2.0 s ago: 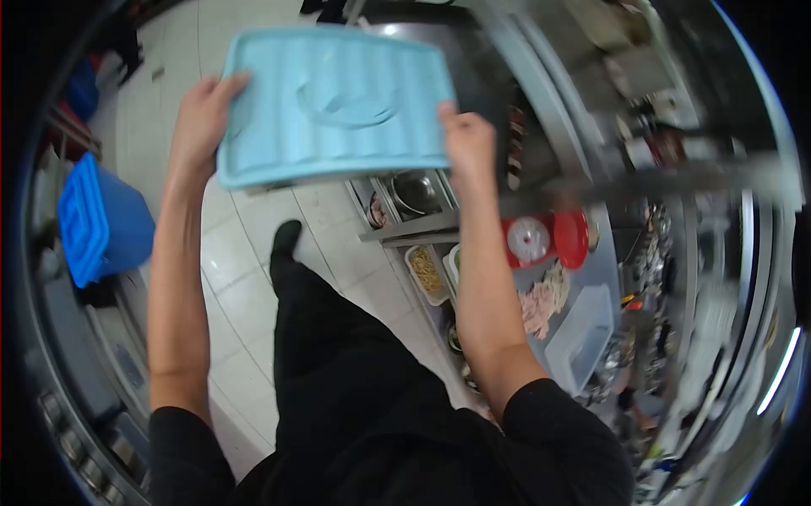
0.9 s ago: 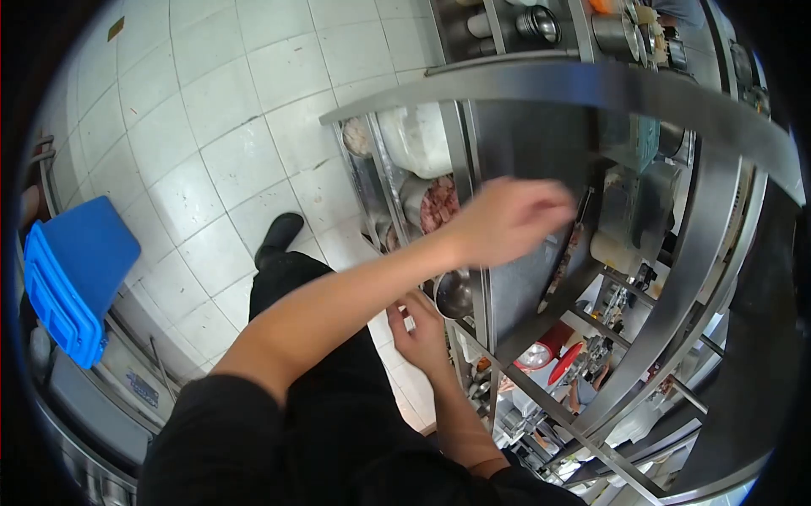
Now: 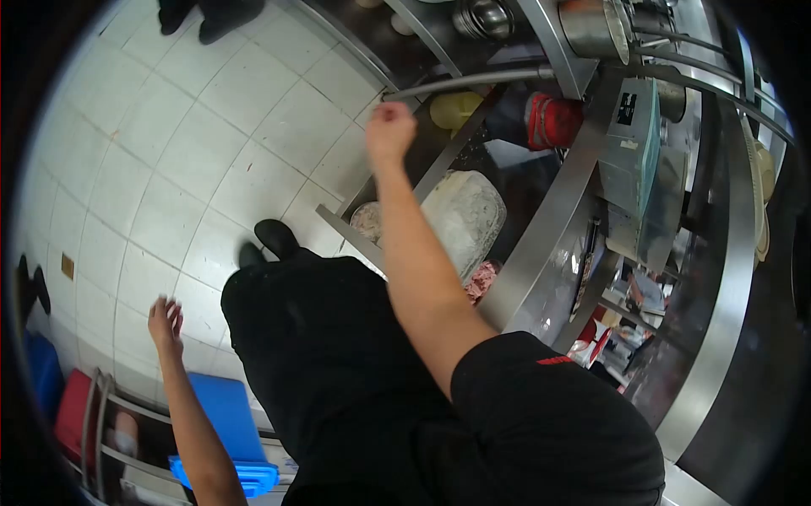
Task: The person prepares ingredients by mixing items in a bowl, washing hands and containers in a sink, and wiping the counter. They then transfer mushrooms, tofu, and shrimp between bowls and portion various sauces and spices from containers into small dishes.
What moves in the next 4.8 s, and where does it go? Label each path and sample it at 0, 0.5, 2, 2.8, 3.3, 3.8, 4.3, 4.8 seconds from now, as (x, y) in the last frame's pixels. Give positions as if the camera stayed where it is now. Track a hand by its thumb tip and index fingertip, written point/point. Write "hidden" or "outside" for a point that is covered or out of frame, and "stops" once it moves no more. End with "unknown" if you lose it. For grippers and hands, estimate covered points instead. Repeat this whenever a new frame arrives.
chili sauce jar with red handle: (526, 120) (533, 118) (418, 448) (564, 435) (590, 399) (598, 380) stops
red jar lid: (565, 121) (559, 116) (456, 484) (580, 445) (600, 407) (609, 387) stops
left hand: (162, 297)/(167, 297) (162, 202)/(160, 209) (396, 394)/(395, 372) (592, 356)/(587, 356) (598, 365)/(599, 362) (594, 384)/(602, 375) (591, 384)/(600, 377) (596, 386)/(603, 384)
right hand: (384, 112)/(384, 112) (532, 120)/(539, 127) (429, 483)/(416, 476) (581, 435)/(574, 435) (601, 402)/(598, 403) (606, 383)/(602, 381) (603, 378)/(604, 376) (596, 365)/(595, 362)

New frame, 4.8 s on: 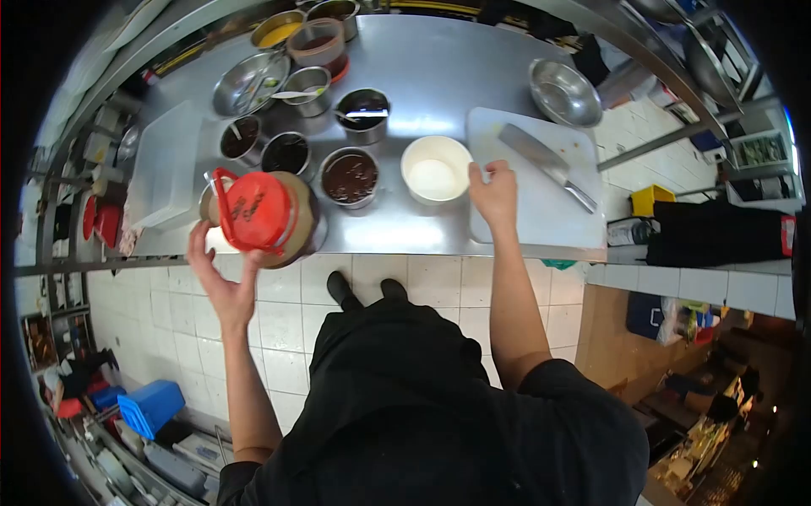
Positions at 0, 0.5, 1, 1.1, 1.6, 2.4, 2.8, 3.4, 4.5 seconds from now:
chili sauce jar with red handle: (275, 219) (274, 217) (279, 214) (281, 215) (325, 204) (340, 199) (349, 200) (337, 203) (337, 195)
red jar lid: (258, 209) (253, 209) (253, 206) (253, 206) (303, 186) (304, 185) (312, 185) (299, 185) (406, 178)
white paper cup: (436, 171) (512, 159) (537, 177) stops
steel cup of red-brown sauce: (350, 178) (350, 178) (348, 178) (351, 177) (425, 107) stops
left hand: (261, 251)/(206, 223) (228, 239)/(216, 222) (224, 237)/(219, 218) (227, 237)/(215, 218) (278, 239)/(263, 215) (283, 218)/(271, 204) (283, 209)/(276, 191) (267, 206)/(259, 186) (243, 161)/(244, 159)
right hand: (472, 169)/(487, 168) (537, 185)/(530, 188) (380, 174)/(385, 180) (380, 168)/(387, 174) (383, 98)/(387, 80) (319, 221)/(277, 187) (348, 197)/(288, 217) (323, 218)/(268, 175) (400, 206)/(423, 156)

